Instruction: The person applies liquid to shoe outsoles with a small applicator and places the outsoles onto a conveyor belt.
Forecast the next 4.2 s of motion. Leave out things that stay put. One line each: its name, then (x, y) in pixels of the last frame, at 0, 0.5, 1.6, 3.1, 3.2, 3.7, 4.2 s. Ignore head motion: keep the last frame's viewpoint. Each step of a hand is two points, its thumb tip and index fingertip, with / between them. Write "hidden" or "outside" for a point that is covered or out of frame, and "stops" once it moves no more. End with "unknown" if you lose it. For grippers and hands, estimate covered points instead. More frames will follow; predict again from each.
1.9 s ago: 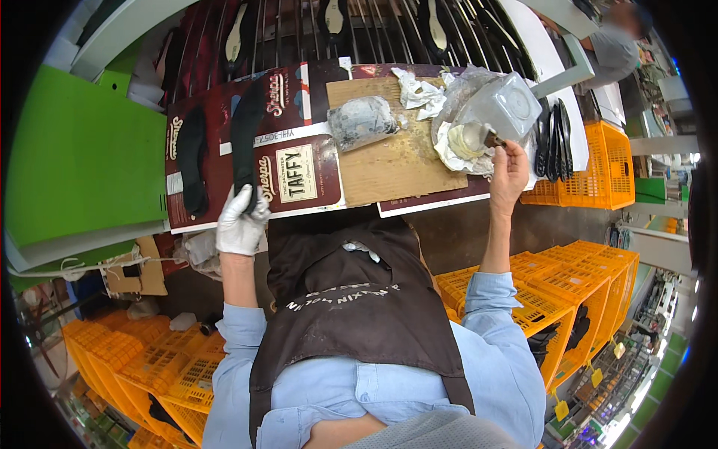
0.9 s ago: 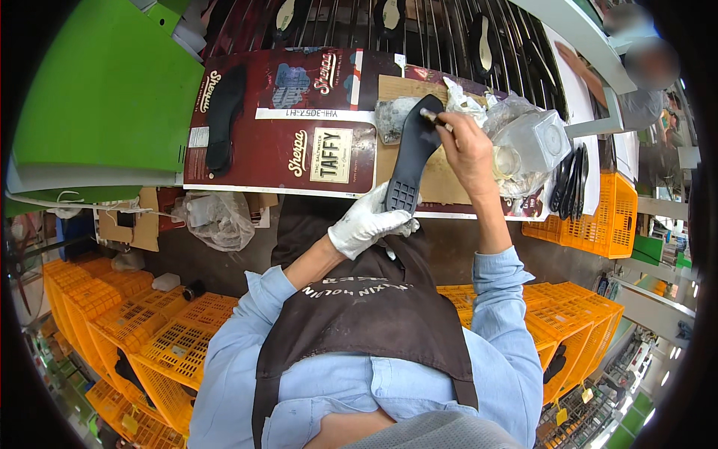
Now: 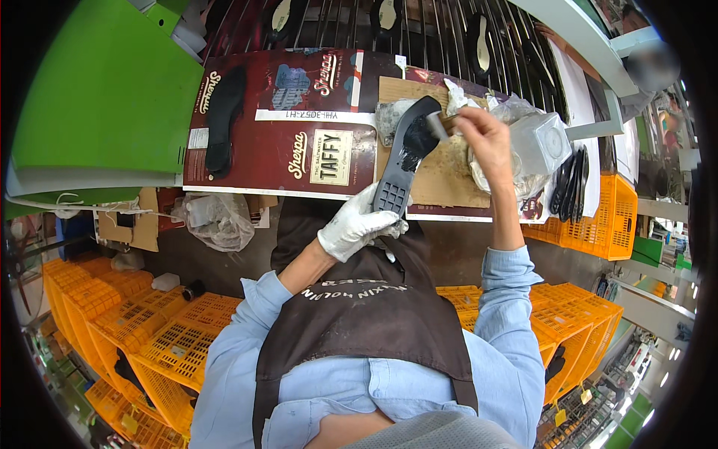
black shoe outsole: (405, 157) (403, 155) (394, 158) (389, 153) (388, 154) (393, 154) (402, 151)
small applicator brush: (443, 125) (460, 96) (397, 108) (399, 178) (403, 189) (391, 198) (387, 215)
left hand: (395, 216)/(402, 192) (386, 217)/(394, 188) (374, 212)/(385, 185) (381, 211)/(388, 183) (380, 210)/(389, 182) (342, 167)/(390, 168) (350, 164)/(405, 171)
right hand: (462, 116)/(463, 109) (463, 95)/(464, 90) (408, 96)/(404, 89) (421, 175)/(415, 164) (424, 181)/(418, 167) (410, 206)/(407, 192) (404, 222)/(400, 212)

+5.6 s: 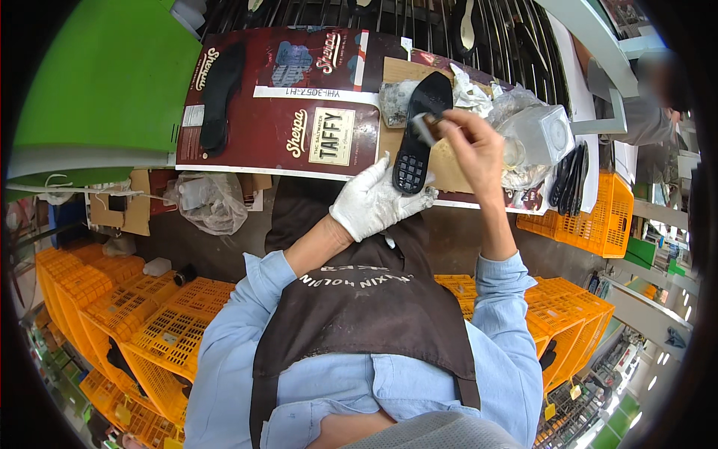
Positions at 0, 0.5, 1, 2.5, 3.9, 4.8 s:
black shoe outsole: (420, 135) (420, 132) (404, 137) (392, 129) (395, 133) hidden
small applicator brush: (430, 127) (469, 95) (446, 84) (387, 71) (423, 131) (498, 164)
left hand: (380, 156)/(422, 165) (387, 165)/(408, 152) (355, 164)/(380, 155) (332, 153)/(360, 141) (348, 170)/(368, 137) outside
right hand: (449, 122)/(453, 112) (476, 94)/(479, 88) (459, 76)/(459, 68) (402, 68)/(397, 60) (437, 139)/(436, 125) (511, 169)/(515, 158)

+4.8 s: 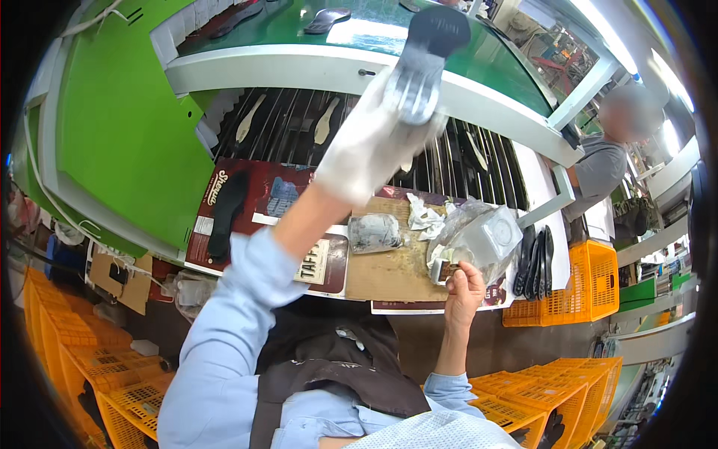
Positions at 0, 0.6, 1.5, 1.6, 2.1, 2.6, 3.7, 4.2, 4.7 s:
black shoe outsole: (226, 213) (226, 213) (225, 210) (229, 212) (256, 230) (341, 240) (370, 257) (369, 257) (363, 260)
small applicator brush: (445, 271) (465, 261) (467, 257) (469, 258) (471, 258) (471, 259) (379, 247) (408, 219) (412, 199)
left hand: (390, 103)/(400, 85) (295, 222)/(289, 209) (220, 243)/(208, 238) (225, 244)/(214, 239) (250, 259)/(252, 258) (332, 296)/(337, 282) (367, 304)/(373, 285) (360, 305)/(368, 287) (351, 307)/(360, 287)
right hand: (457, 272)/(460, 262) (474, 265)/(477, 257) (472, 259)/(477, 251) (475, 262)/(481, 253) (474, 266)/(480, 257) (475, 264)/(480, 257) (390, 245)/(391, 235) (413, 217)/(414, 210) (414, 196)/(415, 190)

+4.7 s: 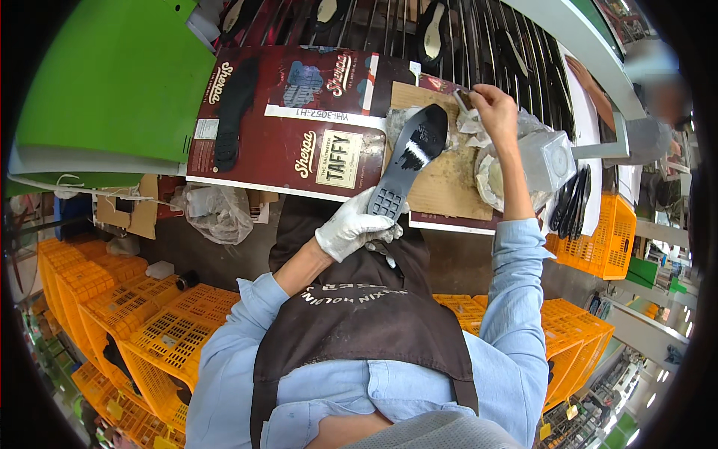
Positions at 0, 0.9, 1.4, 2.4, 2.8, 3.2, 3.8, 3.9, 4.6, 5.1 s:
black shoe outsole: (408, 163) (402, 161) (395, 170) (395, 176) (399, 160) (404, 164) (406, 167) (412, 168) (414, 167) (421, 166)
small applicator brush: (466, 99) (427, 100) (400, 122) (380, 171) (417, 182) (408, 180) (415, 225) (408, 202) (396, 203) (410, 208)
left hand: (391, 222)/(400, 196) (379, 216)/(393, 184) (383, 211)/(397, 182) (389, 213)/(395, 185) (390, 209)/(397, 185) (357, 170)/(399, 174) (356, 167)/(410, 179) (358, 168)/(411, 178) (357, 167)/(414, 178) (362, 165)/(423, 182)
right hand: (469, 95)/(470, 90) (431, 95)/(426, 88) (410, 118)/(405, 108) (395, 149)/(388, 136) (435, 181)/(430, 168) (425, 188)/(423, 177) (423, 234)/(421, 220) (421, 222)/(421, 209) (407, 221)/(406, 209) (419, 224)/(421, 211)

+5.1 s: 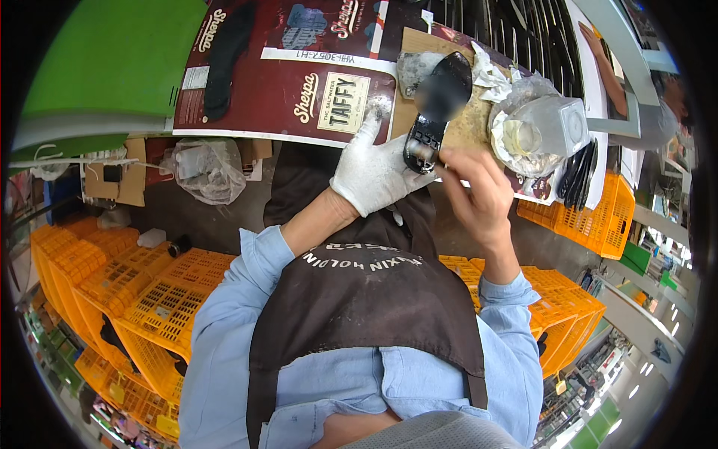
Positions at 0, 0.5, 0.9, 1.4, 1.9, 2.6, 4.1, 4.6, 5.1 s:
black shoe outsole: (435, 112) (439, 111) (440, 112) (433, 109) (422, 108) (417, 105) (474, 68) hidden hidden
small applicator brush: (427, 154) (454, 118) (487, 91) (468, 84) (467, 59) (441, 58) (511, 144) (509, 156) (497, 141)
left hand: (371, 109)/(437, 129) (379, 114)/(437, 134) (401, 139)/(427, 141) (390, 136)/(416, 132) (363, 128)/(386, 118) (350, 127)/(379, 115) (407, 145)/(427, 84) outside (302, 74)/(300, 65)
right hand: (435, 172)/(440, 157) (467, 122)/(473, 113) (488, 93)/(494, 86) (488, 79)/(489, 72) (479, 57)/(479, 51) (454, 48)/(450, 41) (519, 146)/(521, 139) (524, 161)/(527, 153) (511, 145)/(513, 134)

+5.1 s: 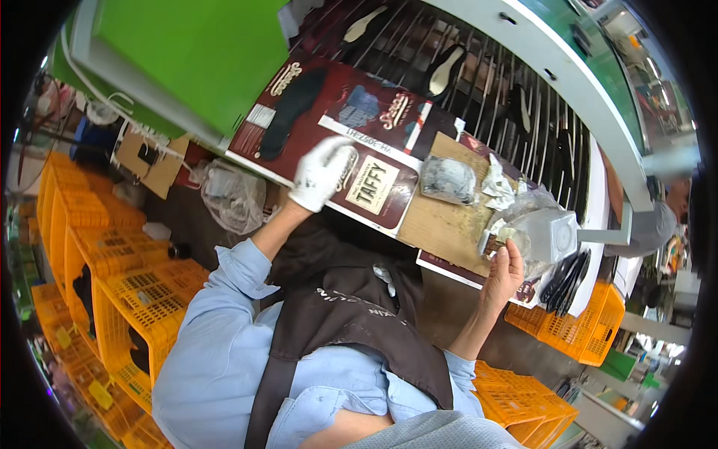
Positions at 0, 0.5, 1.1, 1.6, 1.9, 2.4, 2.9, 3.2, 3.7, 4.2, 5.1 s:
black shoe outsole: (288, 112) (290, 105) (302, 119) (327, 125) (331, 135) (336, 143) (422, 176) (446, 207) (445, 208) (444, 207) (435, 206)
small applicator brush: (491, 245) (515, 250) (520, 246) hidden hidden hidden (529, 247) (520, 227) (461, 191) (460, 198) (473, 171)
left hand: (348, 151)/(348, 142) (284, 143)/(267, 123) (289, 151)/(277, 127) (311, 161)/(303, 152) (331, 161)/(334, 155) (337, 169)/(343, 163) (401, 221)/(409, 211) (424, 247)/(430, 241) (422, 255)/(432, 241) (421, 255)/(431, 243) (407, 249)/(421, 231)
right hand: (502, 250)/(507, 241) (515, 258)/(527, 249) (525, 252)/(531, 244) (522, 252)/(527, 245) (525, 248)/(532, 245) (533, 254)/(540, 248) (532, 259)/(537, 253) (524, 239)/(528, 229) (466, 206)/(471, 195) (478, 200)/(480, 192) (491, 168)/(492, 160)

